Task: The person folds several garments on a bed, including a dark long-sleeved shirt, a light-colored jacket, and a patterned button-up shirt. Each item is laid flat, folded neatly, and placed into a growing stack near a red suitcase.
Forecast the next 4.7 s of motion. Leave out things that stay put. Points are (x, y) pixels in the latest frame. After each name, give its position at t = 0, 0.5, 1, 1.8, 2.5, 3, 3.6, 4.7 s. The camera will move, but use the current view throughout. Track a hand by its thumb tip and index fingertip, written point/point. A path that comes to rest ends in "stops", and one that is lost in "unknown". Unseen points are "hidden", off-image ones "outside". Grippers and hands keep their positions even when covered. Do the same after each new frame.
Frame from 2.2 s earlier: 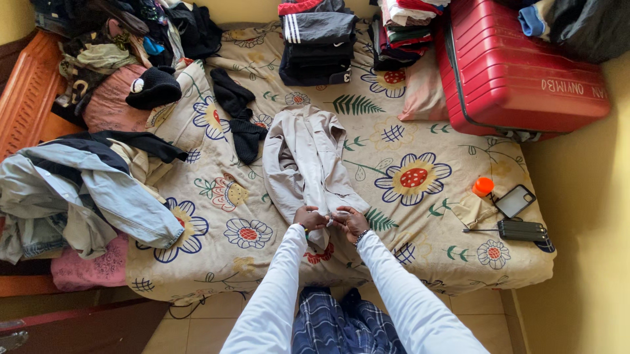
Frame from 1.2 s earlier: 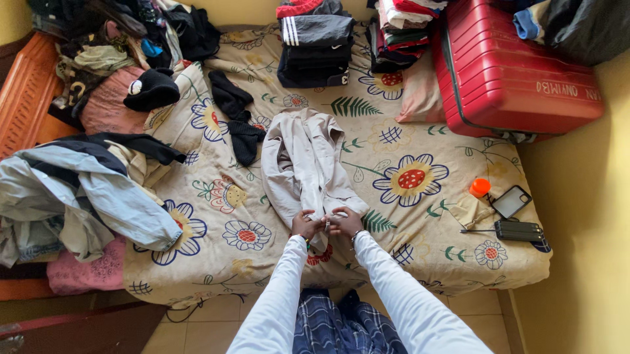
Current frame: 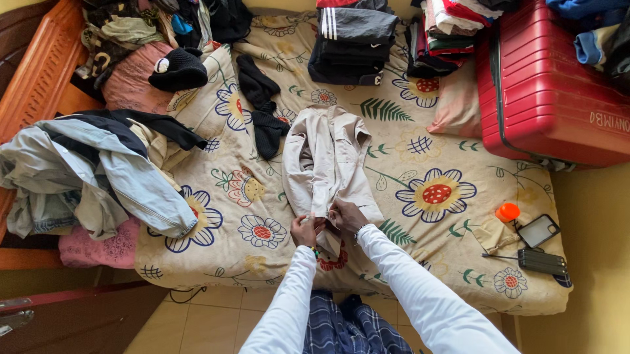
left hand: (315, 212)/(310, 213) (320, 207)/(322, 211) (311, 210)/(312, 217) (311, 209)/(313, 214) (321, 210)/(322, 218) (327, 211)/(329, 216) (317, 199)/(319, 204) (306, 246)/(306, 251)
right hand: (332, 211)/(333, 210) (324, 211)/(325, 209) (315, 210)/(320, 209) (316, 217)/(318, 211) (323, 217)/(328, 210) (330, 210)/(334, 208) (320, 199)/(323, 201) (347, 114)/(348, 115)

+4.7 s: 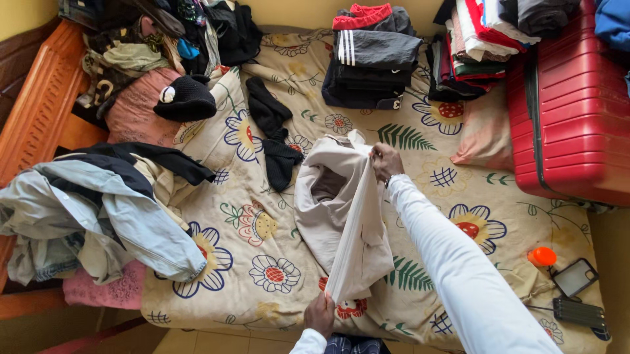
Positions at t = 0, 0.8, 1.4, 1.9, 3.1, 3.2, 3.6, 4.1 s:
light beige zip-up vest: (345, 216) (346, 208) (368, 218) (382, 203) (462, 339) (463, 349) outside outside
left hand: (329, 293)/(328, 298) (328, 175)/(330, 177) (352, 158)/(358, 155) (350, 143)/(355, 136) (271, 235)/(270, 213) (271, 244)/(269, 225) (281, 258)/(267, 247) (269, 346)/(256, 330)
right hand: (373, 151)/(373, 151) (368, 154)/(365, 146) (426, 194)/(399, 195) (443, 187)/(419, 184) outside outside outside outside

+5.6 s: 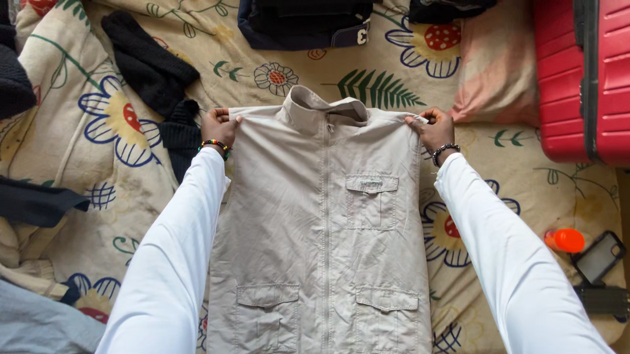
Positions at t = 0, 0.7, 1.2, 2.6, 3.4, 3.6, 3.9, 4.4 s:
light beige zip-up vest: (323, 236) (320, 200) (326, 225) (333, 249) (338, 254) (337, 220) (337, 213) (330, 210)
left hand: (241, 116)/(233, 112) (291, 173)/(272, 149) (260, 256)/(235, 236) outside/(223, 347) (276, 181)/(273, 169) (299, 121)/(301, 107) (295, 102)/(297, 94) (259, 190)/(247, 176)
right hand: (407, 119)/(416, 119) (346, 155)/(366, 128) (345, 250)/(365, 221) (433, 345)/(439, 333) (376, 171)/(378, 162) (363, 121)/(361, 113) (364, 101)/(361, 99) (362, 173)/(374, 150)

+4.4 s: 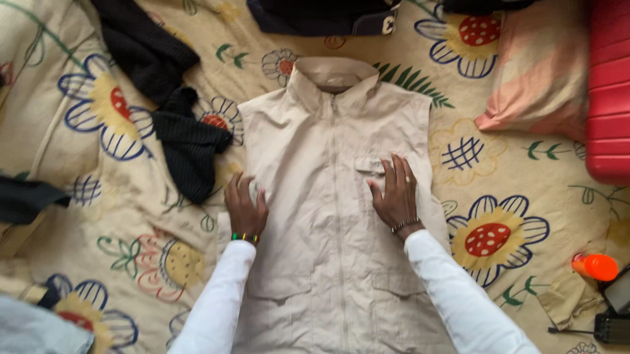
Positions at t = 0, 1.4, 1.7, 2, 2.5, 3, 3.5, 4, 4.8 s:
light beige zip-up vest: (335, 216) (333, 272) (347, 272) (371, 258) (388, 248) (394, 241) (385, 248) (380, 235) (382, 227)
left hand: (261, 189)/(249, 174) outside/(225, 352) outside outside outside/(458, 352) outside outside (436, 332)/(444, 304) (409, 266)/(413, 246)
right hand: (371, 180)/(386, 158) (287, 269)/(301, 246) (252, 286)/(277, 239) (324, 269)/(330, 229) (431, 234)/(432, 239) (444, 234)/(444, 227) (446, 229)/(449, 217) (333, 194)/(331, 169) (409, 124)/(414, 122)

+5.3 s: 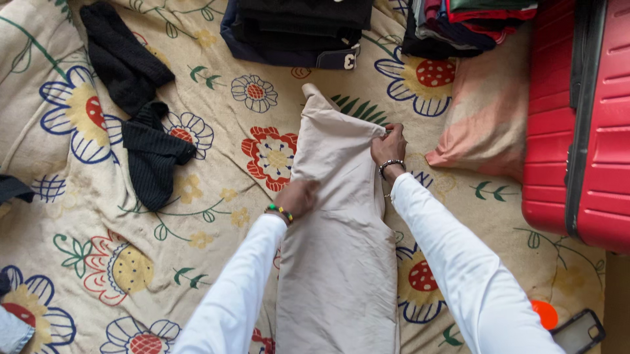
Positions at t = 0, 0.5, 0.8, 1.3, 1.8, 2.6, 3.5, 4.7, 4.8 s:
light beige zip-up vest: (340, 236) (338, 224) (336, 222) (337, 220) (336, 242) (336, 280) (338, 306) (350, 332) (349, 319)
left hand: (314, 195)/(318, 182) (300, 98)/(311, 90) (298, 82)/(311, 61) (325, 158)/(322, 132) (319, 227)/(309, 200) outside/(296, 327) outside outside outside/(260, 338)
right hand: (378, 137)/(388, 130) (366, 139)/(377, 130) (365, 139)/(375, 132) (343, 157)/(360, 134) (341, 235)/(359, 206) outside/(363, 335) outside outside outside

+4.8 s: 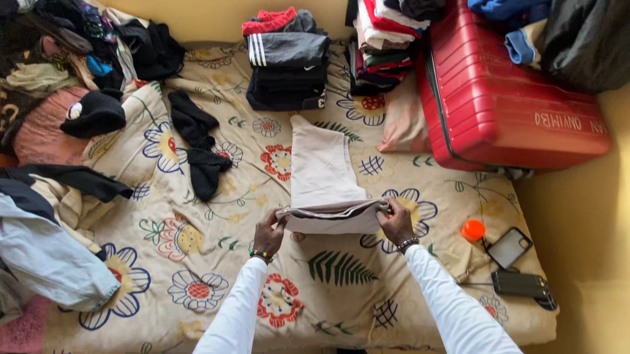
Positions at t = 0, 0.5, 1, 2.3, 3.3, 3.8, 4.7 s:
light beige zip-up vest: (328, 187) (329, 164) (327, 149) (322, 151) (324, 146) (324, 145) (335, 281)
left hand: (285, 216)/(285, 210) (285, 147)/(283, 146) (290, 115)/(286, 115) (297, 194)/(290, 186) (303, 197)/(303, 174) (299, 186)/(301, 175) (274, 247)/(275, 235)
right hand: (379, 210)/(380, 202) (369, 142)/(369, 141) (358, 111)/(361, 110) (356, 192)/(368, 190) (350, 193)/(350, 172) (356, 177)/(353, 165) (387, 234)/(386, 222)

